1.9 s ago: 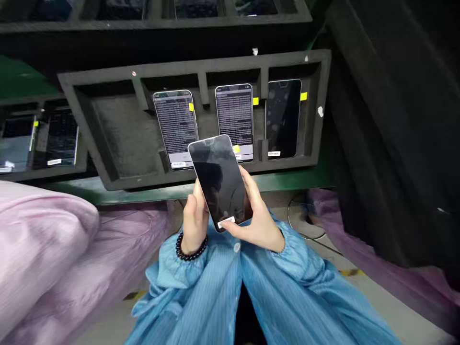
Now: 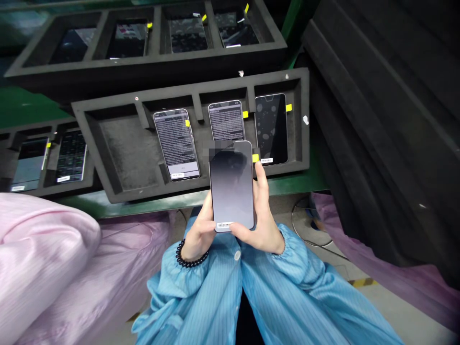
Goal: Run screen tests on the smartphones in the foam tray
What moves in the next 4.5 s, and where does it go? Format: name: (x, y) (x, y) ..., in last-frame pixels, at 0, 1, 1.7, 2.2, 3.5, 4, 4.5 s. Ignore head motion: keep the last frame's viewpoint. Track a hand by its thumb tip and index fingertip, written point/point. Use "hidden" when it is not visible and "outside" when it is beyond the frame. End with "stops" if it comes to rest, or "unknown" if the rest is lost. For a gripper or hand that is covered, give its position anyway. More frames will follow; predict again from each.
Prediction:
smartphone with yellow tag: (232, 186) (229, 187) (229, 189) (224, 188) (131, 152) (131, 160) outside
black foam tray of phones: (196, 135) (196, 135) (196, 135) (196, 135) (220, 139) (221, 151) (139, 49)
left hand: (215, 219)/(221, 181) (225, 229)/(219, 181) (223, 237)/(221, 185) (216, 238)/(217, 186) (94, 162)/(115, 155) (95, 187)/(109, 178) unknown
right hand: (225, 225)/(257, 162) (238, 218)/(258, 160) (258, 216)/(289, 164) (260, 216)/(251, 186) (302, 140)/(297, 133) (304, 143)/(300, 129) (278, 48)/(278, 38)

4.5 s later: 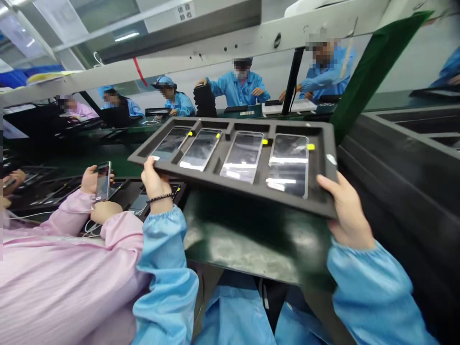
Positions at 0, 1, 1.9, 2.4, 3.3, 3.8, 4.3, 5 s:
black foam tray of phones: (230, 159) (214, 146) stops
black foam tray of phones: hidden hidden hidden outside (260, 244) (252, 203) stops
right hand: (312, 175)/(312, 165) (306, 228)/(312, 201) unknown

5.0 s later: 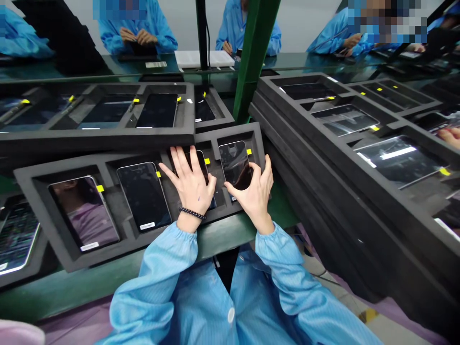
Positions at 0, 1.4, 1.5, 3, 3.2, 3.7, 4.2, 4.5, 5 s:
left hand: (210, 173)/(193, 145) (190, 182)/(170, 159) (196, 190)/(173, 158) (177, 231)/(158, 205) (170, 215)/(156, 188) (170, 188)/(169, 168) (186, 185)/(186, 164) (180, 191)/(181, 169) (178, 209)/(177, 186)
right hand: (227, 181)/(248, 164) (244, 170)/(260, 146) (244, 179)/(263, 144) (261, 164)/(251, 169) (258, 166)/(258, 156) (221, 170)/(214, 158) (236, 169)/(229, 157) (237, 168)/(234, 151) (241, 180)/(235, 170)

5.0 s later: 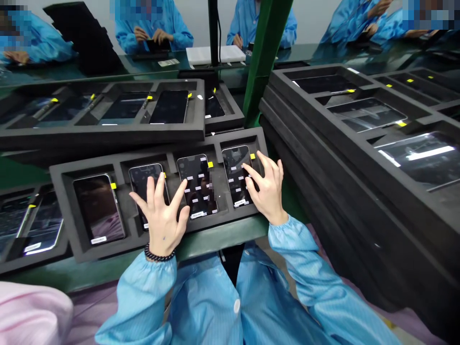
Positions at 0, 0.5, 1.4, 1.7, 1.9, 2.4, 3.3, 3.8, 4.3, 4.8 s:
left hand: (187, 204)/(187, 181) (199, 197)/(200, 176) (182, 213)/(188, 192) (185, 213)/(189, 193) (189, 210)/(191, 189) (202, 209)/(204, 187) (179, 215)/(178, 192) (181, 213)/(174, 191) (181, 211)/(171, 191) (188, 224)/(191, 204)
right hand: (249, 177)/(243, 167) (236, 181)/(230, 170) (239, 193)/(232, 181) (236, 185)/(233, 169) (245, 187)/(239, 174) (258, 199)/(249, 189) (249, 200)/(255, 175) (252, 197)/(265, 156) (238, 173)/(235, 156) (211, 212)/(205, 201)

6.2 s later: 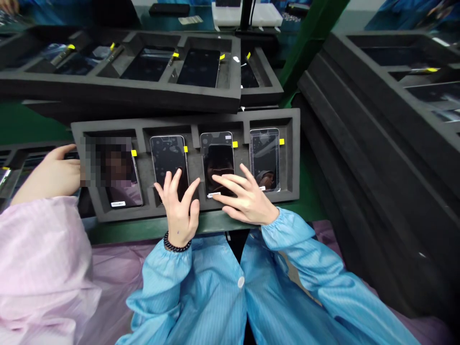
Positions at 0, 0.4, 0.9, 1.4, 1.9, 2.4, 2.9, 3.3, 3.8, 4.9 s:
left hand: (195, 199)/(199, 178) (195, 199)/(199, 180) (204, 196)/(202, 175) (216, 192)/(216, 170) (210, 189)/(208, 171) (210, 184)/(212, 165) (231, 157)/(236, 137) (234, 155)/(236, 137) (211, 156)/(209, 136) (212, 211)/(217, 197)
right hand: (221, 206)/(214, 197) (259, 195)/(242, 188) (286, 174)/(281, 159) (266, 165)/(260, 149) (255, 158)/(249, 142) (288, 161)/(282, 148) (258, 146)/(251, 136) (254, 149)/(250, 136) (282, 147)/(281, 134) (284, 194)/(277, 194)

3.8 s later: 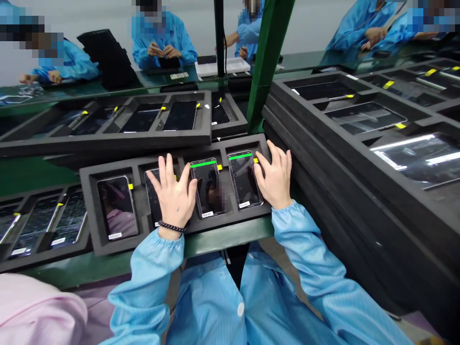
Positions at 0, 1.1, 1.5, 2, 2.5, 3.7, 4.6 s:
left hand: (195, 180)/(192, 164) (201, 231)/(204, 217) (199, 230)/(209, 217) (211, 230)/(219, 214) (191, 228)/(203, 207) (200, 197)/(197, 176) (208, 201)/(202, 174)
right hand: (254, 164)/(252, 154) (264, 205)/(259, 206) (256, 208)/(251, 208) (248, 211)/(241, 211) (269, 196)/(256, 188) (264, 191)/(266, 171) (262, 191)/(264, 172)

